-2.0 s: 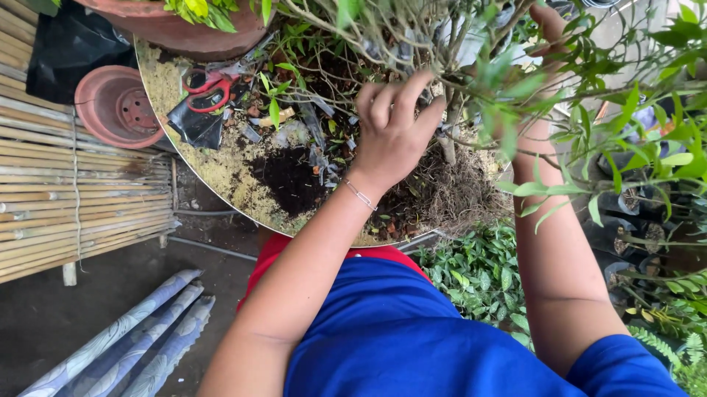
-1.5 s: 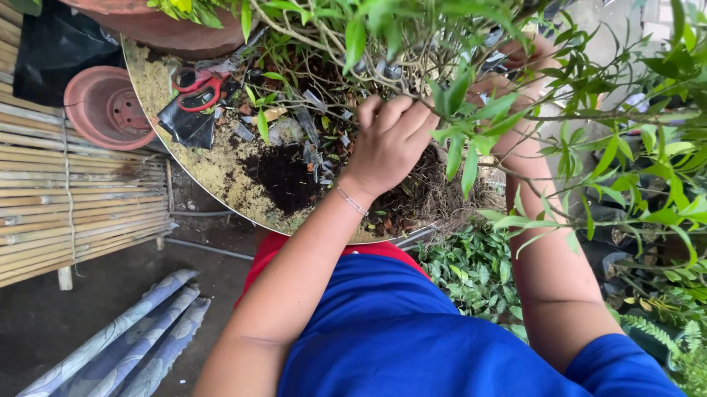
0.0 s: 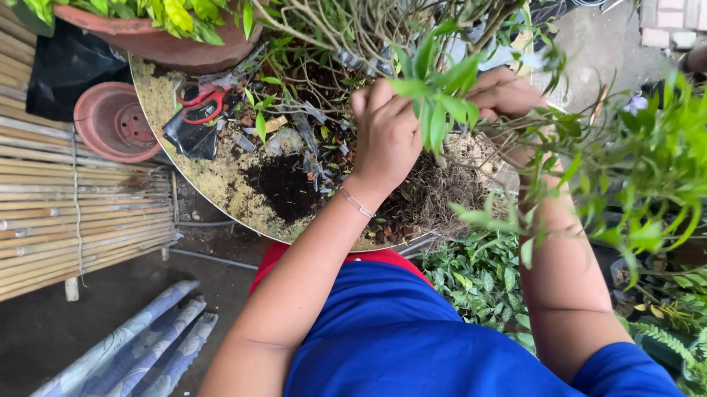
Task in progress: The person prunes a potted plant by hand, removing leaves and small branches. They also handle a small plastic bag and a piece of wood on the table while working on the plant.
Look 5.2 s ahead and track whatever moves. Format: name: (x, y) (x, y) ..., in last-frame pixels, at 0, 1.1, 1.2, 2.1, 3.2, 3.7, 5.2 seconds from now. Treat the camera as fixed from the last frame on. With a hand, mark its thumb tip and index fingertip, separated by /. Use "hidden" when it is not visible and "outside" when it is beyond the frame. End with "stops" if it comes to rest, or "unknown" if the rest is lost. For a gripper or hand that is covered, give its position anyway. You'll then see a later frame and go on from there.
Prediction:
leafy green plant with bare roots: (453, 61) (480, 52) (480, 52) (479, 43) outside outside outside
left hand: (436, 110)/(432, 109) (432, 130)/(436, 123) (429, 128)/(435, 117) (426, 125)/(434, 107) (421, 97)/(414, 92) (391, 92)/(388, 78) (385, 89)/(376, 89)
right hand: (474, 110)/(471, 108) (446, 134)/(464, 110) (446, 129)/(453, 101) (459, 139)/(450, 125) (465, 92)/(455, 65) (410, 106)/(413, 84) (414, 74)/(390, 66)

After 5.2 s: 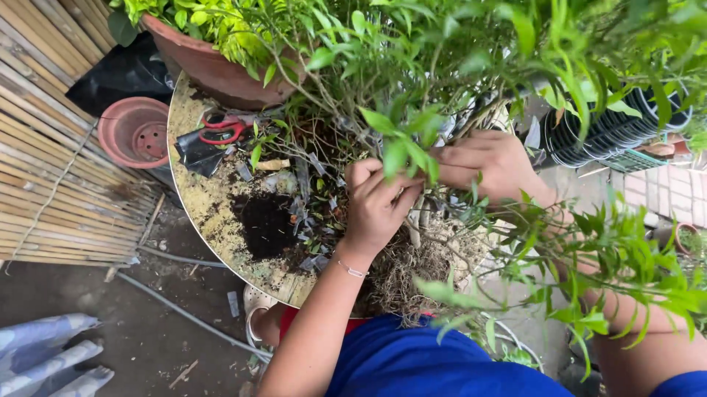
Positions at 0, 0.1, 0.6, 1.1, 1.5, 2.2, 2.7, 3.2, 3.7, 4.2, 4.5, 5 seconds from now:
leafy green plant with bare roots: (442, 105) (439, 106) (444, 112) (439, 108) (443, 113) (448, 123) (446, 121) (444, 117) (444, 119) (440, 128) (444, 122) (449, 122)
left hand: (423, 185)/(417, 183) (424, 183)/(417, 184) (415, 185)/(413, 177) (410, 193)/(413, 188) (411, 190)/(412, 184) (410, 192)/(409, 177) (407, 193)/(404, 175) (409, 186)/(401, 172) (433, 201)/(423, 186) (407, 195)/(409, 181) (414, 186)/(413, 175) (423, 167)/(421, 172)
right hand: (448, 183)/(433, 171) (448, 179)/(429, 167) (440, 179)/(453, 147) (451, 178)/(451, 149) (449, 176)/(457, 154) (444, 217)/(443, 193) (457, 174)/(449, 170) (442, 190)/(444, 170) (440, 189)/(450, 179) (472, 183)/(479, 165) (476, 188)/(485, 173) (476, 179)/(494, 159)

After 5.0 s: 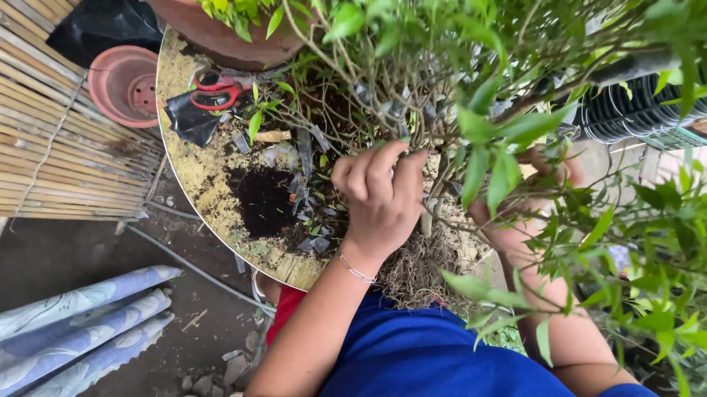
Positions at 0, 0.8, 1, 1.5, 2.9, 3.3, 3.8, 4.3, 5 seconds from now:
leafy green plant with bare roots: (458, 99) (492, 189) (477, 210) (421, 208) (453, 123) (461, 133) (454, 137) (475, 115) (477, 119)
left hand: (421, 156)/(418, 163) (311, 178)/(311, 161) (270, 170)/(268, 152) (297, 233)/(297, 225) (418, 135)/(422, 133) (421, 155)/(424, 150) (417, 159)/(420, 152) (418, 163)/(428, 163) (421, 170)/(429, 164)
right hand: (487, 166)/(511, 143) (510, 260)/(517, 252) (490, 297)/(498, 299) (390, 265)/(400, 252) (451, 144)/(456, 146) (491, 166)/(478, 164) (445, 167)/(454, 162) (443, 164)/(449, 161) (445, 175)/(453, 166)

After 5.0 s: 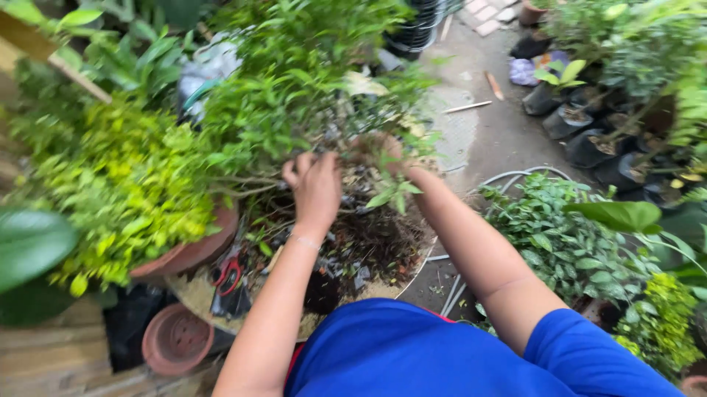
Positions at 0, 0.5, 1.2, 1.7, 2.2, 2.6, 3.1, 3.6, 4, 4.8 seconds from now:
leafy green plant with bare roots: (326, 116) (315, 108) (324, 117) (310, 109) (314, 123) (317, 122) (316, 131) (320, 134) (330, 138) (331, 134)
left hand: (338, 168)/(338, 161) (331, 174)/(331, 171) (333, 173)/(332, 172) (328, 174)/(327, 169) (340, 185)/(336, 181) (334, 177)/(331, 170) (333, 183)/(326, 172) (337, 181)/(332, 175) (332, 183)/(324, 176) (347, 179)/(336, 176)
right hand: (355, 156)/(352, 148) (369, 153)/(368, 138) (346, 182)/(339, 169) (355, 177)/(352, 154) (358, 155)/(345, 146) (352, 165)/(341, 159) (346, 169)/(342, 162) (349, 170)/(340, 166) (359, 172)/(347, 161) (361, 166)/(351, 162)

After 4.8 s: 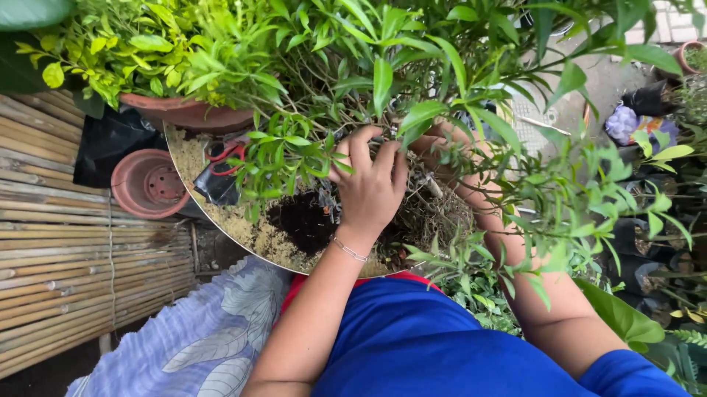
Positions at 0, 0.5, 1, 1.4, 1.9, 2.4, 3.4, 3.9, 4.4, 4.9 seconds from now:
leafy green plant with bare roots: (420, 94) (423, 100) (423, 102) (429, 102) (426, 100) (427, 104) (428, 105) (425, 106) (437, 118) (433, 110)
left hand: (403, 158)/(394, 146) (393, 152)/(388, 141) (408, 160)/(402, 144) (407, 155)/(400, 152) (405, 154)/(402, 152) (410, 163)/(418, 150) (408, 160)/(413, 153) (405, 162)/(411, 158) (404, 162)/(407, 151) (402, 159)/(409, 150)
right hand: (425, 148)/(417, 137) (422, 146)/(420, 149) (430, 156)/(423, 135) (427, 148)/(430, 137) (431, 143)/(425, 126) (428, 143)/(427, 137) (432, 156)/(438, 147) (455, 137)/(436, 135) (432, 191)/(433, 172) (441, 161)/(428, 147)

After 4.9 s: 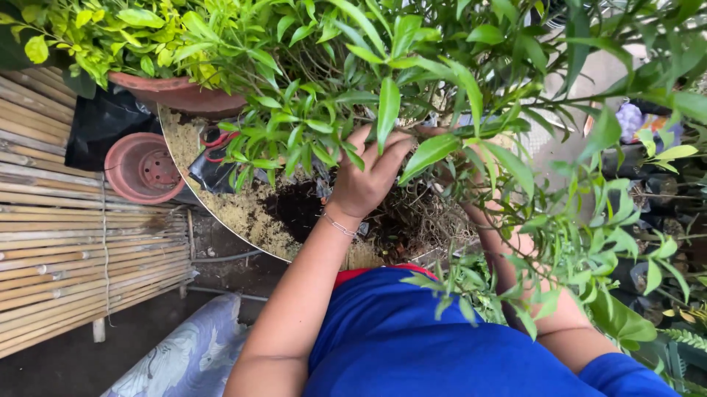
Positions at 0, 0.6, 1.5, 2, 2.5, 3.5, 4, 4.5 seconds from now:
leafy green plant with bare roots: (436, 99) (432, 97) (431, 96) (426, 97) (423, 92) (426, 131) (420, 158) (408, 138)
left hand: (404, 149)/(411, 140) (401, 154)/(405, 135) (408, 144)/(403, 131) (405, 144)/(404, 129) (399, 147)/(392, 132) (224, 228)/(206, 212) (226, 190)/(212, 171) (258, 180)/(258, 169)
right hand: (443, 152)/(430, 138) (431, 157)/(427, 149) (426, 151)/(428, 136) (432, 151)/(432, 142) (426, 146)/(424, 133) (501, 194)/(495, 214) (424, 236)/(427, 225) (393, 176)/(397, 158)

